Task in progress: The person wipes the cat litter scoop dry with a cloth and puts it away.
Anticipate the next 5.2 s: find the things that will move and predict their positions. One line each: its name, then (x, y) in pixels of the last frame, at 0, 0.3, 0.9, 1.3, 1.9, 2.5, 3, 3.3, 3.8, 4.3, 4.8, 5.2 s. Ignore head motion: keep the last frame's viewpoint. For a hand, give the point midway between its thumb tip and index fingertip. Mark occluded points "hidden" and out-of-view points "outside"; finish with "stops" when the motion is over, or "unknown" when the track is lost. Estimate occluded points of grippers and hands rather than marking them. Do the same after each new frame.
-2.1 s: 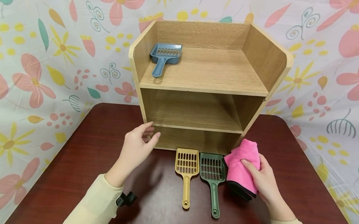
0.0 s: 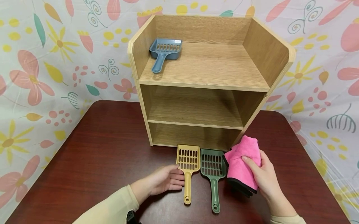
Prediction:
yellow litter scoop: (188, 166) (186, 165) (180, 164) (179, 161) (186, 158) (195, 157) (199, 160) (202, 161) (205, 153) (201, 155) (200, 161) (199, 162)
pink cloth with black trim: (243, 165) (243, 165) (241, 164) (242, 165) (241, 164) (232, 164) (232, 163) (225, 163) (225, 162) (230, 160) (228, 166) (223, 164)
left hand: (186, 170) (185, 168) (180, 165) (177, 169) (180, 167) (185, 163) (190, 163) (195, 164) (195, 154) (192, 157) (192, 161) (192, 162)
right hand: (251, 153) (251, 154) (249, 153) (250, 154) (248, 154) (237, 153) (235, 149) (230, 145) (231, 144) (230, 145) (222, 152) (215, 152)

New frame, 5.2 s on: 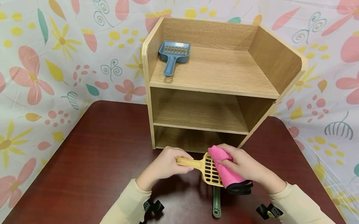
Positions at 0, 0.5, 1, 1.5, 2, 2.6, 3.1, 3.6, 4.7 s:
yellow litter scoop: (208, 167) (207, 170) (209, 169) (208, 165) (207, 165) (207, 167) (206, 163) (206, 165) (204, 159)
left hand: (199, 166) (199, 167) (199, 166) (196, 163) (197, 163) (198, 163) (196, 161) (196, 162) (194, 157)
right hand: (221, 156) (214, 156) (218, 154) (225, 152) (224, 152) (218, 152) (226, 152) (222, 153) (229, 146)

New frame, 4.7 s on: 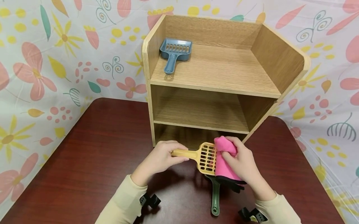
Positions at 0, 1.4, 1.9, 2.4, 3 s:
yellow litter scoop: (204, 157) (211, 145) (215, 143) (217, 144) (214, 147)
pink cloth with black trim: (228, 162) (228, 160) (226, 157) (228, 157) (238, 153)
left hand: (194, 156) (197, 151) (204, 156) (206, 159) (202, 158)
right hand: (229, 145) (242, 143) (233, 148) (235, 148) (244, 146)

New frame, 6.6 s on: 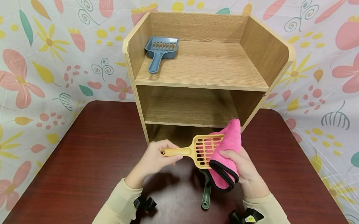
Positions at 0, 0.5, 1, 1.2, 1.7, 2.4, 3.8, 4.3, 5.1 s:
yellow litter scoop: (202, 152) (200, 152) (200, 158) (199, 159) (198, 160) (202, 169) (198, 156) (192, 156) (198, 153)
pink cloth with black trim: hidden (227, 154) (222, 156) (222, 157) (220, 157) (212, 159) (226, 153) (208, 154) (222, 154)
left hand: (186, 155) (186, 156) (186, 160) (186, 160) (186, 160) (193, 163) (187, 156) (188, 155) (191, 155)

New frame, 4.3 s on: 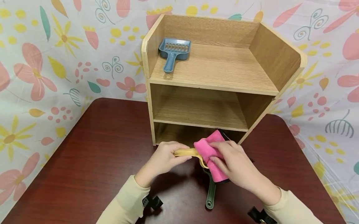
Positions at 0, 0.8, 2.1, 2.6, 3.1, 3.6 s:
yellow litter scoop: (200, 156) (206, 153) stops
pink cloth with black trim: (215, 154) (229, 155) (228, 154) (224, 158) (225, 156) (226, 160)
right hand: (216, 152) (226, 151) (226, 147) (221, 149) (223, 147) (224, 151)

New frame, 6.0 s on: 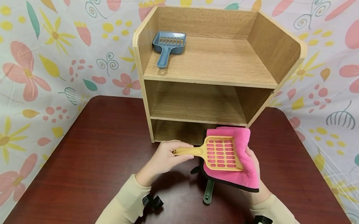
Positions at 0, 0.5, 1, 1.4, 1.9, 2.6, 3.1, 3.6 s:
yellow litter scoop: (214, 153) (212, 154) (210, 154) (209, 153) (214, 155) (209, 154) (209, 155) (206, 153)
left hand: (198, 153) (198, 153) (198, 154) (197, 153) (198, 154) (198, 154) (192, 154) (187, 153)

